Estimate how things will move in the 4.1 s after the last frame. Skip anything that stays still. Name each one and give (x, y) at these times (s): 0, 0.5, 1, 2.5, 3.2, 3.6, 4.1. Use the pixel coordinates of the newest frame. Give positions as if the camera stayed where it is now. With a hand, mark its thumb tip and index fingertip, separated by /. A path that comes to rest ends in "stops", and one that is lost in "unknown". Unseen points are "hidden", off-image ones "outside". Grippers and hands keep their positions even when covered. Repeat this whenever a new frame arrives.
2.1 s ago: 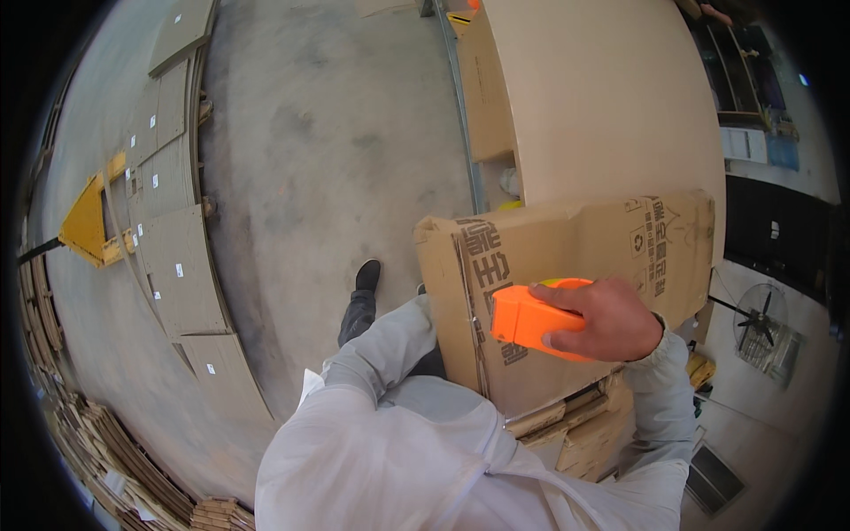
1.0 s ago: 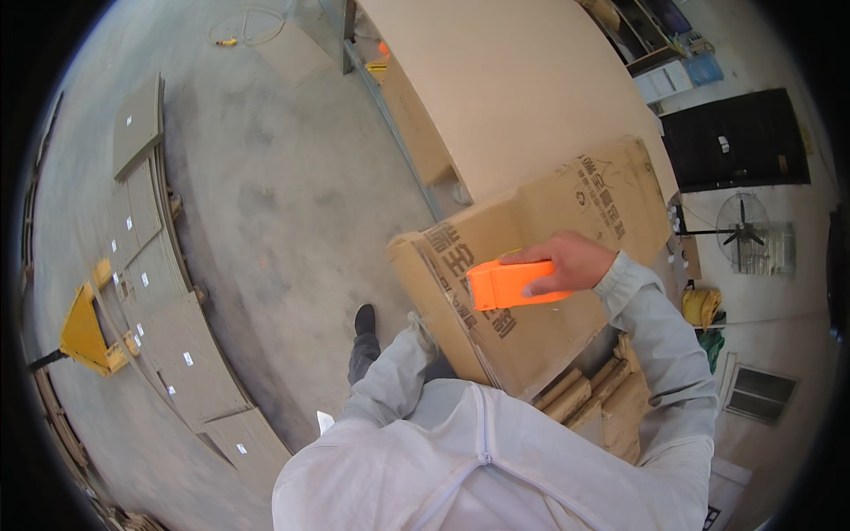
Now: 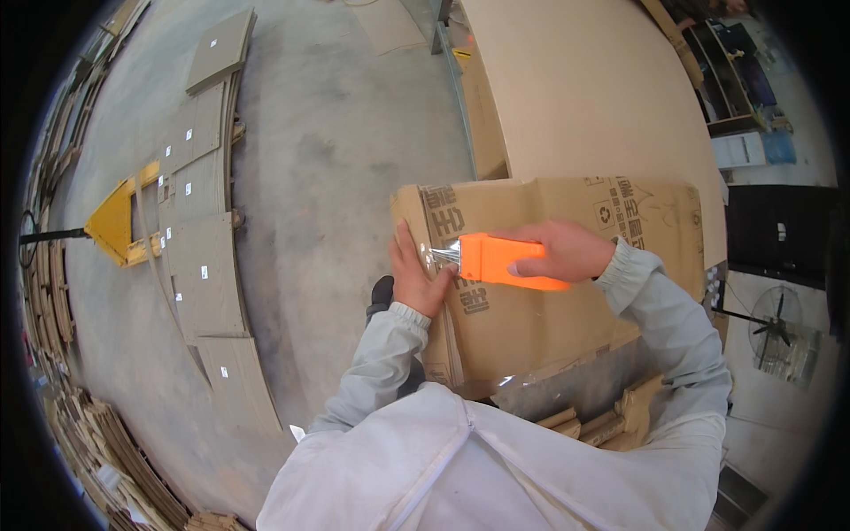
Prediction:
orange tape dispenser with yellowish tape roll: (510, 262) (565, 252) (586, 239) (495, 406) (481, 371) (562, 358) (579, 343)
left hand: (449, 269)/(398, 222) (456, 261)/(428, 219) (541, 264)/(543, 225) (444, 396)/(455, 398) (464, 298)/(470, 303) (420, 322)/(425, 312) (519, 377)/(531, 339)
right hand: (520, 271)/(500, 237) (578, 256)/(560, 224) (590, 238)/(582, 220) (515, 422)/(490, 387) (479, 378)/(465, 344) (568, 365)/(555, 334) (585, 346)/(585, 323)

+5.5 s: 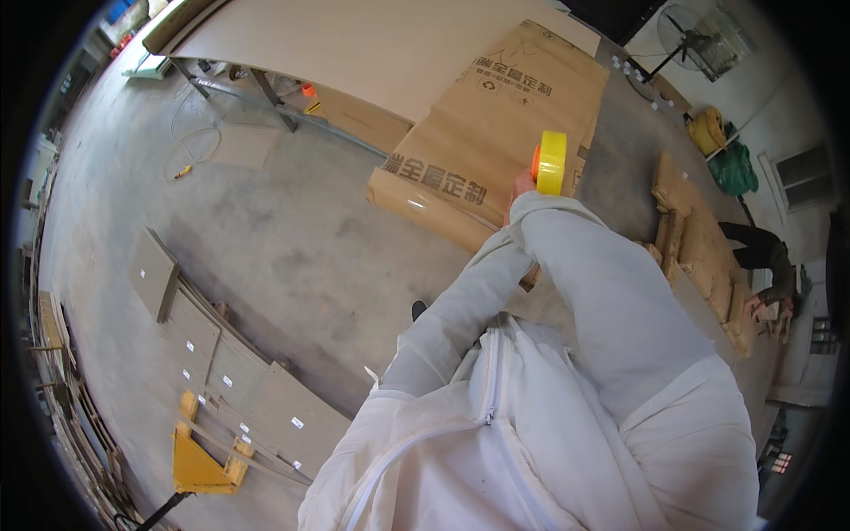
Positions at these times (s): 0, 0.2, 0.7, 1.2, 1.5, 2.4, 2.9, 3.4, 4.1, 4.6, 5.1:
orange tape dispenser with yellowish tape roll: (550, 163) (595, 140) (594, 228) (524, 246) (452, 198) (484, 252) (584, 316) (555, 288) (434, 195) (340, 134) (424, 175)
left hand: (538, 217)/(542, 193) (545, 220)/(542, 193) (550, 200)/(541, 184) (479, 227)/(488, 237) (368, 180)/(375, 187) (409, 145)/(408, 167) (359, 139)/(342, 152) (548, 256)/(551, 225) (504, 277)/(508, 276) (331, 137)/(327, 135) (410, 178)/(400, 150)
right hand: (536, 196)/(535, 183) (585, 162)/(580, 143) (615, 218)/(606, 204) (544, 253)/(517, 221) (465, 201)/(447, 177) (494, 263)/(488, 224) (597, 326)/(588, 295) (540, 280)/(541, 253) (571, 270)/(562, 264) (602, 200)/(596, 184) (407, 153)/(396, 159)

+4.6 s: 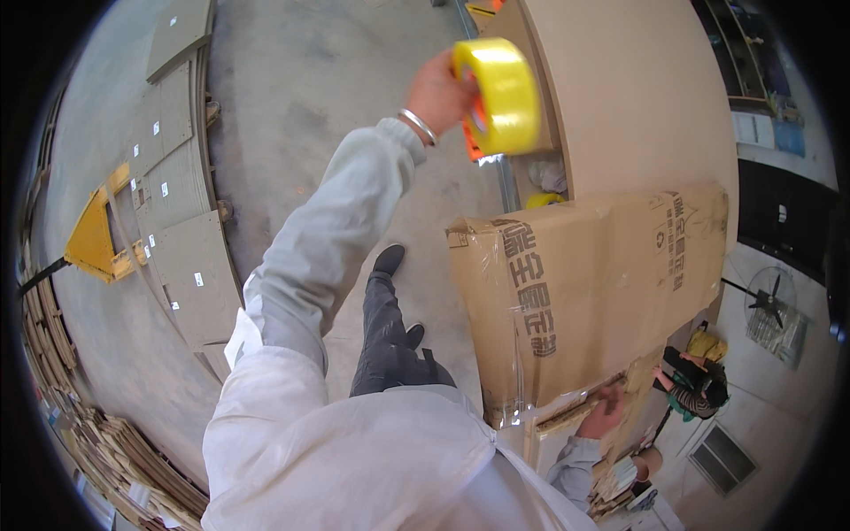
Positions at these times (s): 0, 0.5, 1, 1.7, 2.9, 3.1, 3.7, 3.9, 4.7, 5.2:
orange tape dispenser with yellowish tape roll: (495, 100) (533, 306) (528, 446) (481, 382) (559, 281) (547, 277) (531, 447) (523, 440) (509, 415) (492, 412)
left hand: (482, 91)/(479, 81) (518, 291)/(549, 265) (515, 211)/(510, 166) (484, 358)/(489, 366) (550, 243)/(573, 215) (538, 259)/(560, 217) (523, 249)/(528, 205) (524, 339)/(550, 314) (502, 391)/(535, 388) (498, 379)/(522, 366)
right hand: (602, 395)/(613, 381) (553, 284)/(530, 254) (529, 463)/(543, 434) (497, 372)/(495, 349) (628, 283)/(610, 247) (571, 231)/(543, 221) (539, 457)/(547, 435) (528, 451)/(535, 431) (512, 420)/(523, 395) (494, 411)/(499, 400)

